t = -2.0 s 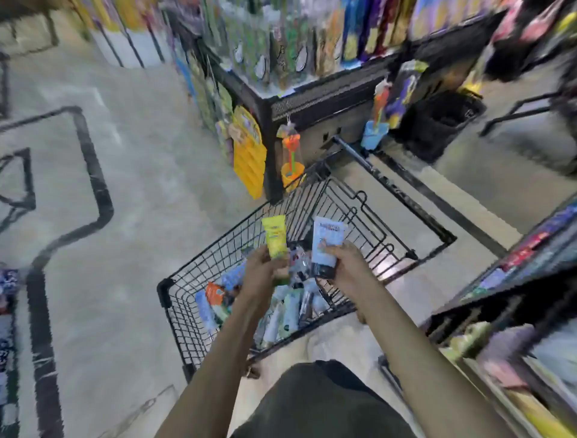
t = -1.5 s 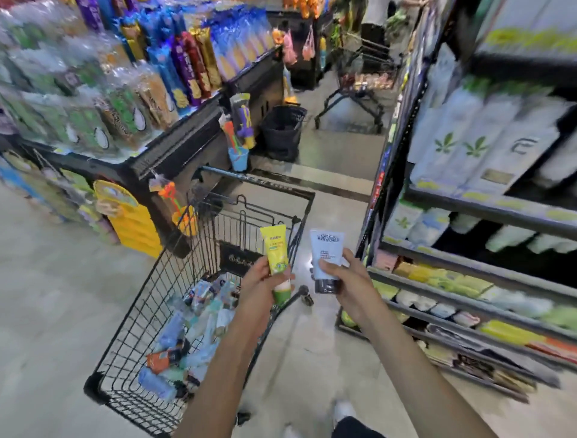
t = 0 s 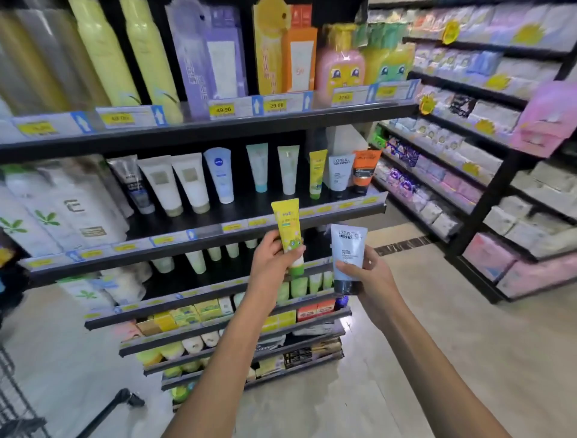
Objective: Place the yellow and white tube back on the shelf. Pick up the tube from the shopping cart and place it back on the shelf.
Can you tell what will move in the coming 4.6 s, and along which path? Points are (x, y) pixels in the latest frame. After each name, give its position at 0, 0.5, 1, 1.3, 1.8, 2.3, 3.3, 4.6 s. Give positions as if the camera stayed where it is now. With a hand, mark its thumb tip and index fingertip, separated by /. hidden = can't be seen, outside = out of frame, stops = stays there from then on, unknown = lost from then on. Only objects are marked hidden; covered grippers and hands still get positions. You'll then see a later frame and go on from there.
yellow tube with green cap: (289, 233) (321, 170) (318, 178) (318, 181) (321, 182) (322, 183) hidden hidden
white L'Oreal tube with dark cap: (348, 258) (375, 206) (375, 194) (366, 177) (351, 177) (349, 179) hidden hidden
left hand: (305, 248)/(295, 233) (333, 185)/(321, 172) (329, 191)/(321, 180) (330, 195)/(319, 182) (330, 200)/(319, 190) (316, 209)/(309, 210) outside outside
right hand: (335, 268)/(344, 247) (366, 212)/(368, 200) (366, 201)/(372, 185) (357, 184)/(366, 171) (344, 187)/(355, 172) (345, 192)/(353, 179) (232, 429)/(208, 418) outside

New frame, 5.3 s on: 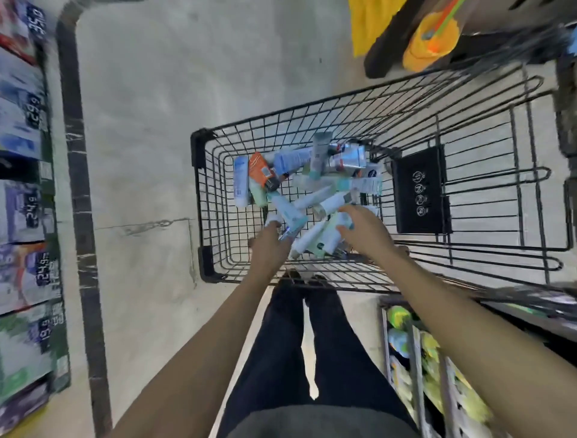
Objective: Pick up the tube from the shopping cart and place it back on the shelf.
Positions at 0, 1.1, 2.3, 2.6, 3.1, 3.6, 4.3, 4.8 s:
pale teal tube with teal cap: (287, 210) (285, 205) (307, 197) (366, 217) (475, 415) outside outside hidden
white tube with gold cap: (334, 202) (326, 207) (429, 207) (503, 275) outside outside outside hidden
left hand: (293, 239)/(282, 232) (296, 207)/(288, 211) (314, 201)/(301, 191) (382, 192)/(382, 186) (515, 421)/(512, 387) outside outside outside
right hand: (338, 227)/(340, 211) (334, 210)/(330, 199) (442, 224)/(465, 192) (527, 252)/(542, 232) outside outside outside unknown

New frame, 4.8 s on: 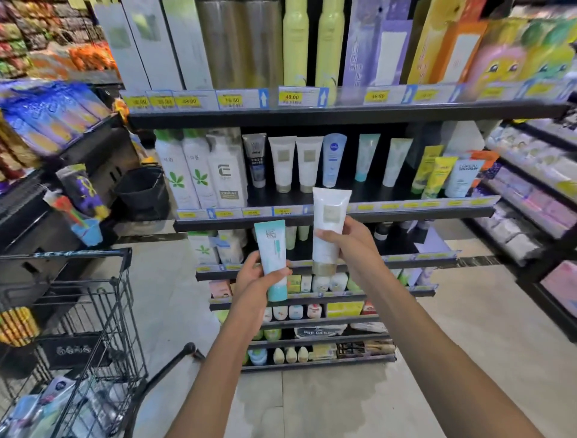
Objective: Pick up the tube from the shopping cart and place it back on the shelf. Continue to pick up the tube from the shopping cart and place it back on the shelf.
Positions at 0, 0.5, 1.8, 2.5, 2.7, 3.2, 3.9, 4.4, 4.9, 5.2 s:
pale teal tube with teal cap: (273, 259) (273, 236) (321, 212) (384, 160) (379, 165) (373, 161) (381, 159) (381, 159) hidden hidden
white tube with gold cap: (328, 230) (316, 164) (316, 174) (316, 174) (316, 174) (316, 174) (316, 174) (316, 174) hidden hidden
left hand: (288, 273)/(277, 252) (286, 251)/(275, 230) (330, 228)/(319, 207) (389, 171)/(377, 160) (383, 177)/(370, 167) (376, 174)/(364, 163) (372, 193)/(359, 181) (299, 334)/(280, 328) outside outside
right hand: (315, 232)/(321, 218) (304, 170)/(315, 156) (373, 189)/(377, 180) (391, 205)/(393, 201) (390, 205)/(393, 202) (390, 203)/(394, 202) (389, 211)/(386, 200) (343, 315)/(326, 297) (226, 429)/(205, 414) outside

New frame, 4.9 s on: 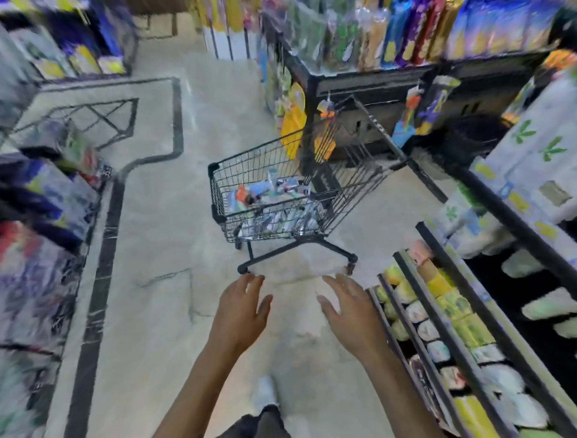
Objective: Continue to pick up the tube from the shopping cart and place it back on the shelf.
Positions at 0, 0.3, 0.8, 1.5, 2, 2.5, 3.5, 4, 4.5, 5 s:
white tube with gold cap: hidden hidden (274, 218) (274, 218) (274, 218) (275, 216) (276, 212) (281, 146) (299, 122) (322, 146)
white and light green tube: hidden hidden hidden (291, 219) (291, 219) (289, 218) (299, 193) (306, 151) (323, 133) (342, 180)
left hand: (270, 295)/(262, 280) (234, 261)/(230, 251) (255, 190)/(250, 184) (261, 187)/(259, 186) (268, 220)/(268, 220) (270, 224)/(267, 220) (274, 221)/(272, 220) (282, 153)/(281, 153) (298, 128)/(300, 129) (318, 158)/(328, 154)
right hand: (323, 294)/(325, 275) (287, 240)/(291, 226) (301, 202)/(302, 195) (287, 180)/(288, 181) (286, 222)/(295, 226) (282, 220)/(290, 225) (292, 197)/(299, 196) (298, 152)/(302, 152) (317, 133)/(321, 133) (335, 178)/(344, 180)

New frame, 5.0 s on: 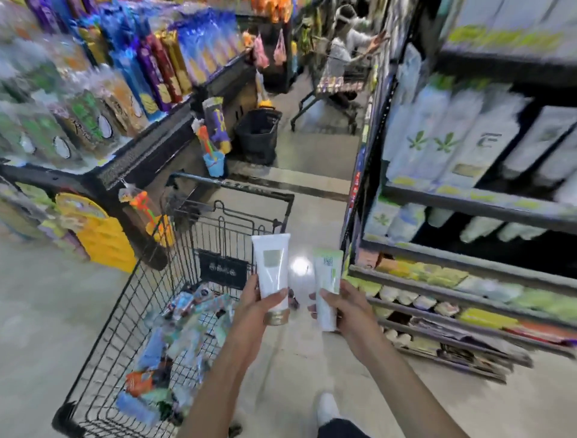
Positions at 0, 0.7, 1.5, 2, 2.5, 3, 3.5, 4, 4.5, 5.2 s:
white tube with gold cap: (272, 277) (487, 306) outside (555, 156) (544, 162) (569, 164) stops
white and light green tube: (327, 289) outside outside outside outside outside outside outside outside outside
left hand: (289, 296)/(277, 274) (513, 342)/(489, 305) outside (566, 180)/(546, 154) (549, 191)/(524, 165) outside outside outside outside outside
right hand: (320, 295)/(320, 283) (556, 365)/(557, 346) outside outside outside outside outside outside outside outside

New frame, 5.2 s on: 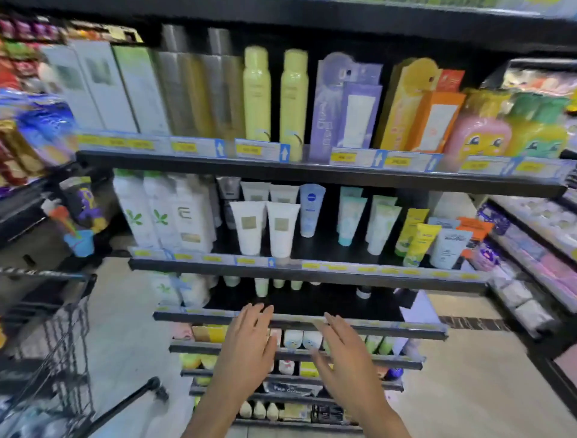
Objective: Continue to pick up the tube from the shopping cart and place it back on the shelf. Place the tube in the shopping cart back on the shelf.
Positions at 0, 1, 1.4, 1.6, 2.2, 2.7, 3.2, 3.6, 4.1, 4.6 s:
pale teal tube with teal cap: hidden hidden (6, 433) (6, 433) (6, 433) (6, 433) outside outside outside outside
left hand: (277, 331)/(270, 306) outside outside outside outside outside outside outside outside outside
right hand: (310, 345)/(313, 321) outside outside outside outside outside outside outside outside outside

